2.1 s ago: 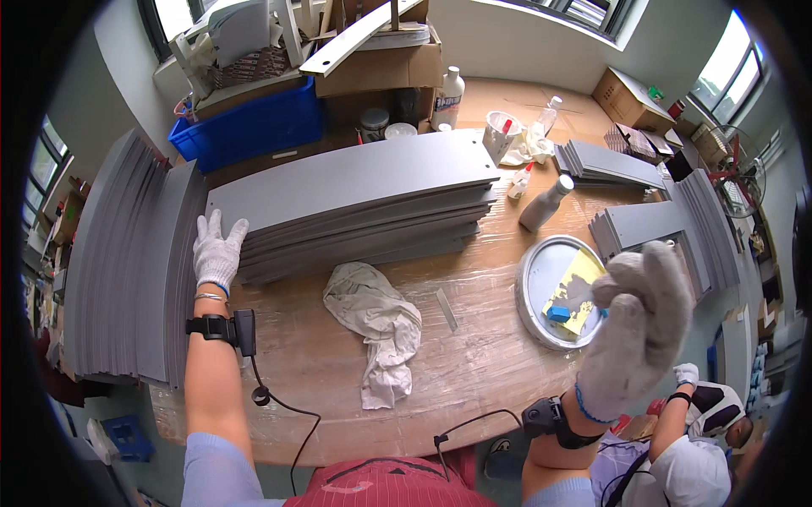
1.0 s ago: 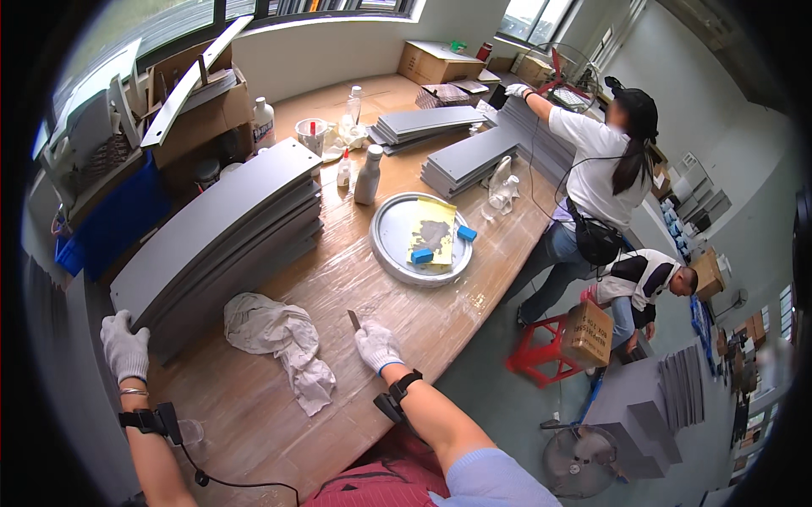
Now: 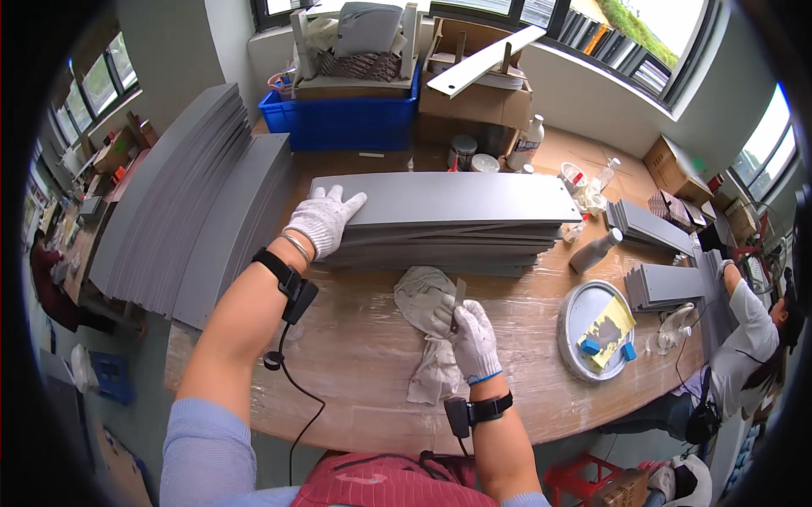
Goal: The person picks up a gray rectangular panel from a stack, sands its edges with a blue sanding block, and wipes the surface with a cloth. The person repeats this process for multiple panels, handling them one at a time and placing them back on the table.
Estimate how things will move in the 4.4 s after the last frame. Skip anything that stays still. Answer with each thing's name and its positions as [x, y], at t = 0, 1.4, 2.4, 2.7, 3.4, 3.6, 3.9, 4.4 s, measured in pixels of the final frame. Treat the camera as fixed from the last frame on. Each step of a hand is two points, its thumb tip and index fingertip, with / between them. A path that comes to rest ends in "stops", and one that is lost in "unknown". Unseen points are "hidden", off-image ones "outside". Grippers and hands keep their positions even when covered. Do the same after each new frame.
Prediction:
gray rectangular panel: [450, 198] [437, 412] [430, 416] [444, 412] [443, 414] [436, 411] [434, 413] [449, 421]
thin metal blade: [459, 298] [451, 434] [490, 406] [404, 393] [337, 398] [413, 409] [565, 446] [482, 446]
left hand: [328, 231]/[355, 197] [322, 395]/[327, 381] [297, 378]/[327, 386] [305, 379]/[337, 388] [307, 375]/[337, 386] [305, 375]/[329, 383] [306, 376]/[319, 378] [327, 417]/[335, 411]
right hand: [459, 308]/[456, 302] [443, 445]/[447, 445] [485, 419]/[493, 408] [403, 409]/[405, 396] [351, 418]/[350, 403] [415, 426]/[420, 415] [558, 452]/[563, 450] [477, 456]/[475, 455]

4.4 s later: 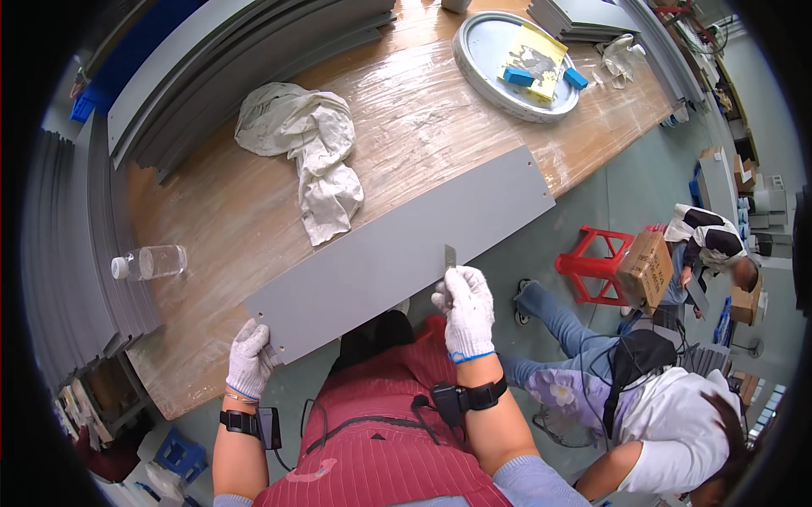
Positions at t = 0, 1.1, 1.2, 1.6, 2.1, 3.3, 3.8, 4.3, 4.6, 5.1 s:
gray rectangular panel: [406, 247] [390, 247] [392, 245] [395, 252] [395, 254] [388, 252] [365, 251] [342, 256] [338, 258] [333, 258]
thin metal blade: [450, 257] [284, 276] [303, 264] [573, 211] [438, 247] [522, 198] [398, 203] [264, 256] [259, 265] [250, 281]
left hand: [263, 327]/[271, 314] [251, 280]/[256, 270] [253, 279]/[256, 269] [249, 283]/[250, 273] [248, 284]/[249, 273] [242, 282]/[247, 274] [207, 277]/[259, 264] [216, 270]/[265, 255] stops
right hand: [451, 274]/[449, 274] [305, 291]/[301, 279] [319, 281]/[315, 268] [561, 227]/[567, 222] [441, 264]/[444, 246] [516, 218]/[521, 208] [404, 219]/[409, 204] [272, 276]/[262, 262] [271, 282]/[260, 270] [265, 288]/[252, 277]

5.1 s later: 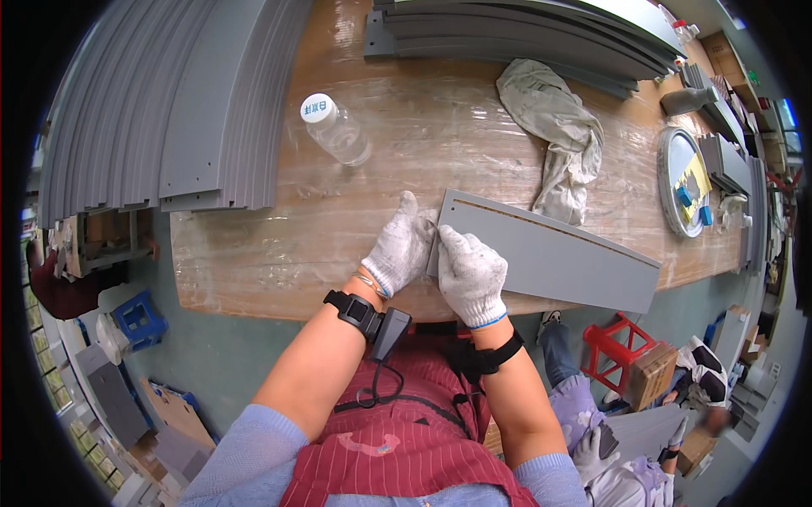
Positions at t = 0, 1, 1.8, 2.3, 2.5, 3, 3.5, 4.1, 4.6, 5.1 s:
gray rectangular panel: [548, 257] [541, 271] [520, 287] [536, 272] [537, 269] [537, 241] [566, 196] [551, 146] [551, 216] [602, 206]
thin metal blade: [434, 224] [616, 153] [603, 110] stops
blue sanding block: [684, 196] [684, 196] [712, 215] [671, 278] [598, 275] [673, 315] [720, 257] [557, 362] [575, 170] outside
left hand: [402, 192]/[459, 213] [423, 238]/[423, 219] [388, 202]/[392, 218] [409, 214]/[411, 214] [433, 225]/[431, 216] [383, 180]/[396, 163] [286, 92]/[430, 102] [336, 56]/[524, 98] [367, 68]/[523, 102] [550, 222]/[541, 136]
right hand: [453, 242]/[451, 225] [626, 184]/[627, 175] [708, 217]/[715, 218] [674, 279]/[670, 270] [614, 275]/[601, 256] [680, 322]/[674, 308] [718, 274]/[721, 227] [544, 359]/[558, 278] [552, 228]/[564, 75] outside

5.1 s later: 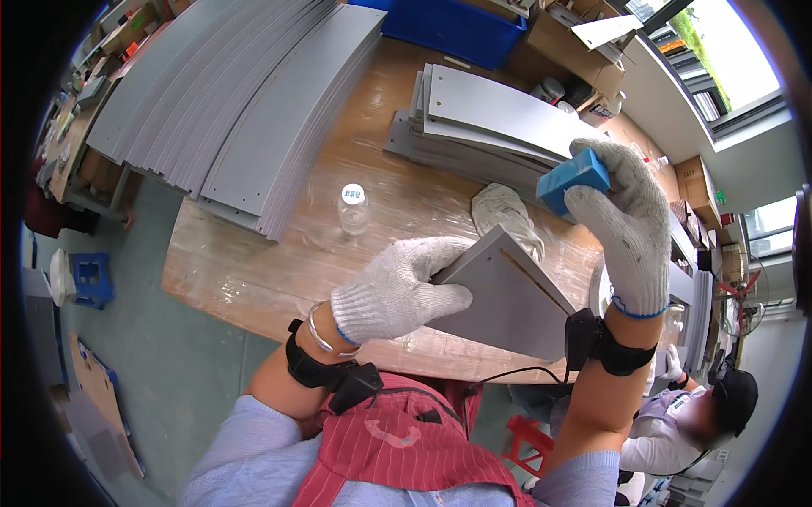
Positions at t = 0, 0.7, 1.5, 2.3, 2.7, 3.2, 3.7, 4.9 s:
gray rectangular panel: [507, 298] [523, 316] [487, 306] [504, 320] [486, 322] [452, 315] [446, 312] [438, 304]
blue sanding block: [572, 181] [558, 236] [546, 288] [582, 329] [603, 351] [600, 351] [598, 349] [578, 374]
left hand: [475, 300]/[484, 255] [483, 322]/[498, 286] [467, 310]/[475, 275] [424, 278]/[422, 230] [402, 260]/[393, 215] [342, 237]/[339, 193] [341, 230]/[336, 188] [339, 240]/[337, 241]
right hand: [566, 193]/[575, 150] [545, 271]/[556, 204] [527, 290]/[574, 266] [576, 326]/[597, 326] [601, 346]/[609, 351] [606, 349]/[603, 345] [604, 349]/[604, 345] [578, 371]/[581, 370]

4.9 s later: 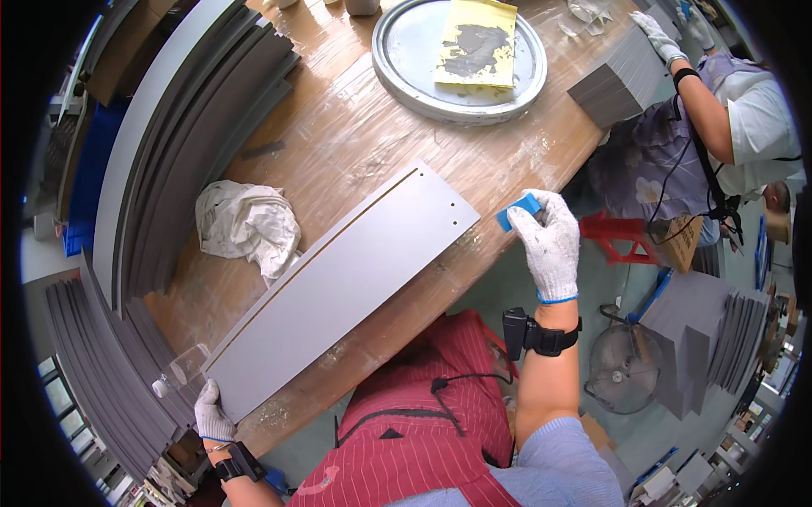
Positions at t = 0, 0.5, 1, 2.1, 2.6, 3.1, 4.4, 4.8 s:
gray rectangular panel: [336, 285] [345, 275] [348, 275] [286, 359] [255, 385] [225, 416] [150, 450] [149, 442]
blue sanding block: [518, 212] [507, 208] [456, 249] [284, 427] [260, 451] [241, 453] hidden hidden
left hand: [209, 378]/[217, 371] [225, 380]/[237, 377] [231, 380]/[244, 379] [220, 399]/[229, 377] [221, 399]/[229, 378] [210, 418]/[220, 400] [180, 465]/[145, 428] [177, 459]/[145, 418]
right hand: [511, 211]/[520, 198] [508, 204]/[523, 196] [446, 253]/[472, 230] [290, 424]/[276, 416] [270, 448]/[243, 448] [243, 472]/[233, 429] unknown

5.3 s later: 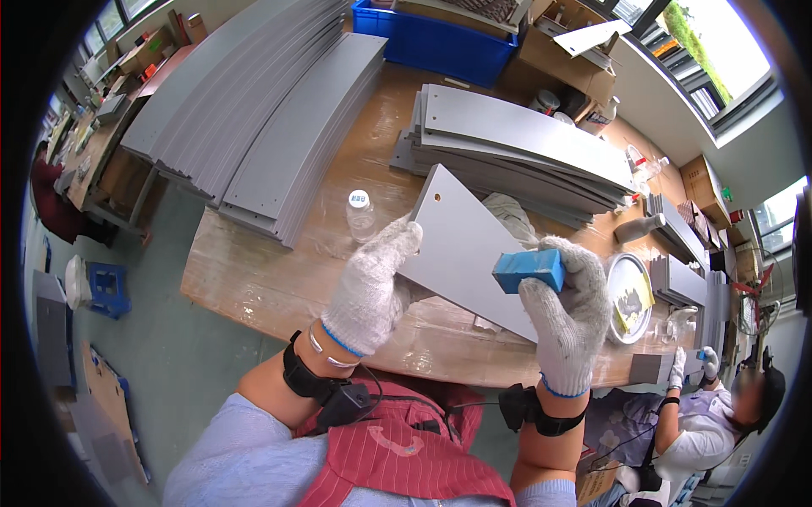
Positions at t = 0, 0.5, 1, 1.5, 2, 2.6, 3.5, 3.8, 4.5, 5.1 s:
gray rectangular panel: [469, 251] [435, 272] [449, 248] [454, 299] [449, 309] [471, 310] [474, 344] [473, 357] [465, 349] [476, 343]
blue sanding block: [529, 270] [432, 228] [394, 298] [483, 241] [467, 240] [560, 295] [599, 366] [583, 400] [549, 434] [563, 439]
left hand: [409, 226]/[433, 216] [349, 216]/[440, 231] [340, 214]/[431, 232] [430, 301]/[435, 260] [423, 317]/[424, 266] [380, 298]/[378, 252] [387, 267]/[384, 246] [418, 265]/[417, 253] [412, 252]/[406, 244] [422, 250]/[416, 249]
right hand: [521, 287]/[547, 247] [425, 249]/[436, 207] [392, 317]/[394, 275] [476, 249]/[499, 219] [456, 247]/[477, 224] [555, 295]/[565, 291] [605, 369]/[603, 365] [590, 402]/[587, 401] [550, 432]/[554, 434] [561, 435]/[568, 442]

